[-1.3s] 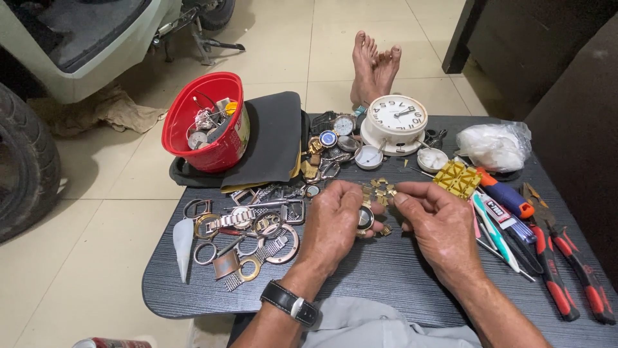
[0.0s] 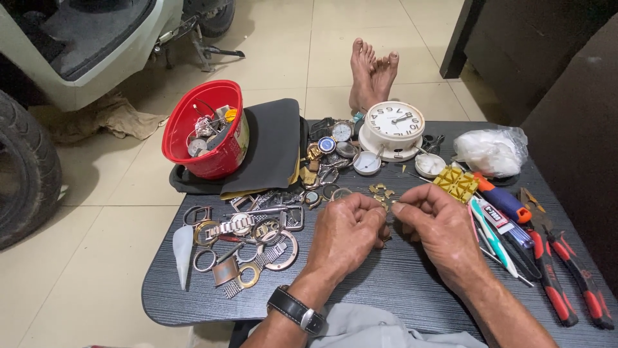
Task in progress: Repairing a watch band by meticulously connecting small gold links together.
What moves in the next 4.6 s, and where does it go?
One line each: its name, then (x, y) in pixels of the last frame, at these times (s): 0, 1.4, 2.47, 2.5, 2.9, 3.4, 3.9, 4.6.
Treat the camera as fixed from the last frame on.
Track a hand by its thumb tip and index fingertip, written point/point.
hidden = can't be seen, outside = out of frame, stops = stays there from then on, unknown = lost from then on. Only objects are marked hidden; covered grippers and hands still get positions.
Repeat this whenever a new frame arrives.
gold watch with dark dial: (380, 226) (379, 208) (381, 217) (381, 216) (378, 220) (378, 227) stops
left hand: (379, 216)/(386, 217) (379, 210)/(385, 214) (377, 214)/(378, 219) (376, 215)/(378, 220) (369, 208)/(369, 213) (366, 208)/(368, 211) (369, 210)/(370, 211) (370, 210)/(373, 211)
right hand: (397, 211)/(398, 206) (385, 208)/(389, 194) (399, 217)/(389, 203) (401, 215)/(391, 200) (396, 213)/(381, 198) (409, 206)/(409, 198) (407, 208)/(406, 209) (407, 210)/(407, 212)

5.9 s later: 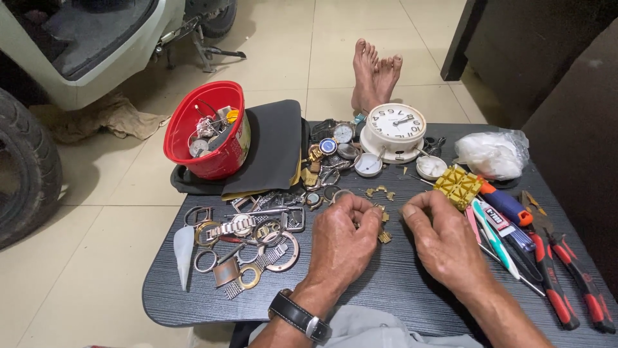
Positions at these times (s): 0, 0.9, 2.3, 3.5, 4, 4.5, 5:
gold watch with dark dial: (380, 230) (373, 225) (370, 221) (380, 228) stops
left hand: (376, 214)/(374, 220) (381, 219)/(380, 224) (380, 223)/(380, 218) (384, 229)/(383, 225) (386, 231)/(384, 228) (387, 230)/(387, 232) (385, 227)/(386, 226)
right hand: (409, 211)/(408, 216) (405, 214)/(408, 200) (399, 225)/(395, 214) (400, 219)/(398, 198) (399, 221)/(402, 197) (400, 222)/(396, 211) (404, 222)/(404, 203)

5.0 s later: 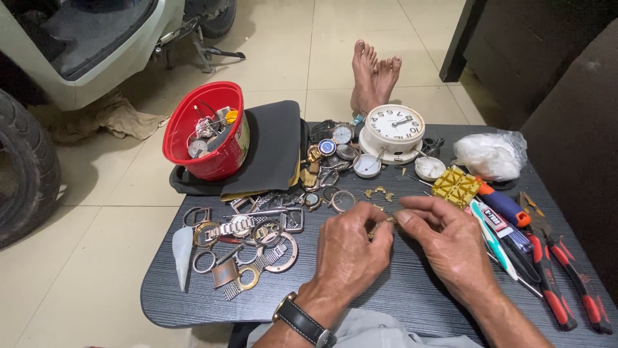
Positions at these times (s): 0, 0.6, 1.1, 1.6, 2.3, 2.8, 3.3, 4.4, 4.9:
gold watch with dark dial: (379, 228) (369, 219) (378, 231) (378, 228) (372, 220) (373, 220) (377, 225) stops
left hand: (384, 228)/(385, 227) (374, 218)/(373, 212) (385, 231)/(383, 230) (386, 229)/(383, 226) (379, 222)/(375, 221) (378, 221)/(375, 218) (384, 226)/(385, 222) (383, 221)/(389, 216) (389, 222)/(393, 217)
right hand: (403, 223)/(403, 204) (397, 225)/(398, 211) (403, 222)/(409, 203) (403, 218)/(405, 203) (395, 228)/(395, 211) (393, 224)/(387, 223) (413, 211)/(404, 211) (405, 218)/(399, 220) (402, 219)/(401, 221)

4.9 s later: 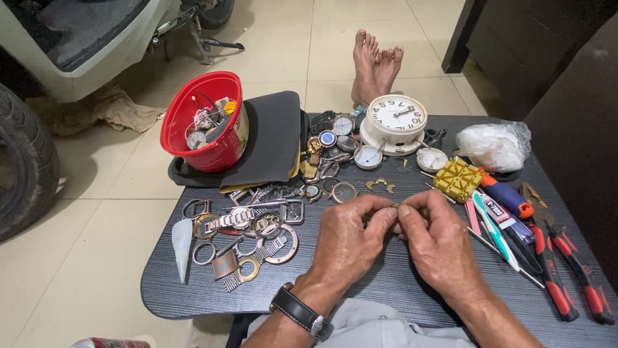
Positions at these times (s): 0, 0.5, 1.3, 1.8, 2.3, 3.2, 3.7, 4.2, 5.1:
left hand: (390, 216)/(394, 210) (377, 218)/(374, 188) (376, 221)/(376, 194) (378, 220)/(374, 198) (385, 228)/(381, 187) (385, 232)/(387, 191) (385, 230)/(389, 193) (384, 230)/(390, 193) (386, 226)/(384, 188)
right hand: (403, 212)/(402, 215) (405, 214)/(405, 214) (400, 219)/(400, 221) (397, 219)/(394, 222) (401, 221)/(393, 221) (401, 227)/(398, 230) (402, 226)/(398, 229) (398, 226)/(396, 228) (404, 221)/(398, 221)

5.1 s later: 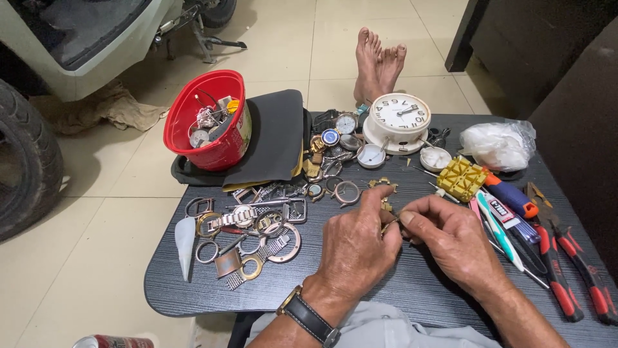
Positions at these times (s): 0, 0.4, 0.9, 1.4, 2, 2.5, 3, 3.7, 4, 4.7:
right hand: (407, 220)/(401, 221) (405, 224)/(399, 222) (407, 226)/(401, 226) (405, 225)/(401, 226) (405, 231)/(401, 230) (407, 230)/(403, 230) (413, 241)/(396, 221) (402, 226)/(400, 227) (405, 228)/(402, 226) (408, 227)/(402, 213)

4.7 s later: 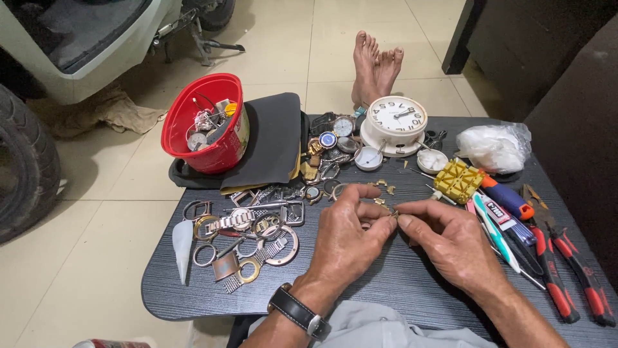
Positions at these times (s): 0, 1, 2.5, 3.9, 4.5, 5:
left hand: (387, 224)/(378, 195) (384, 216)/(376, 188) (379, 215)/(378, 192) (382, 223)/(376, 202) (380, 222)/(375, 200) (360, 203)/(359, 194)
right hand: (405, 227)/(399, 214) (403, 216)/(399, 215) (414, 212)/(404, 210) (410, 217)/(406, 195) (409, 227)/(388, 207) (401, 222)/(394, 209)

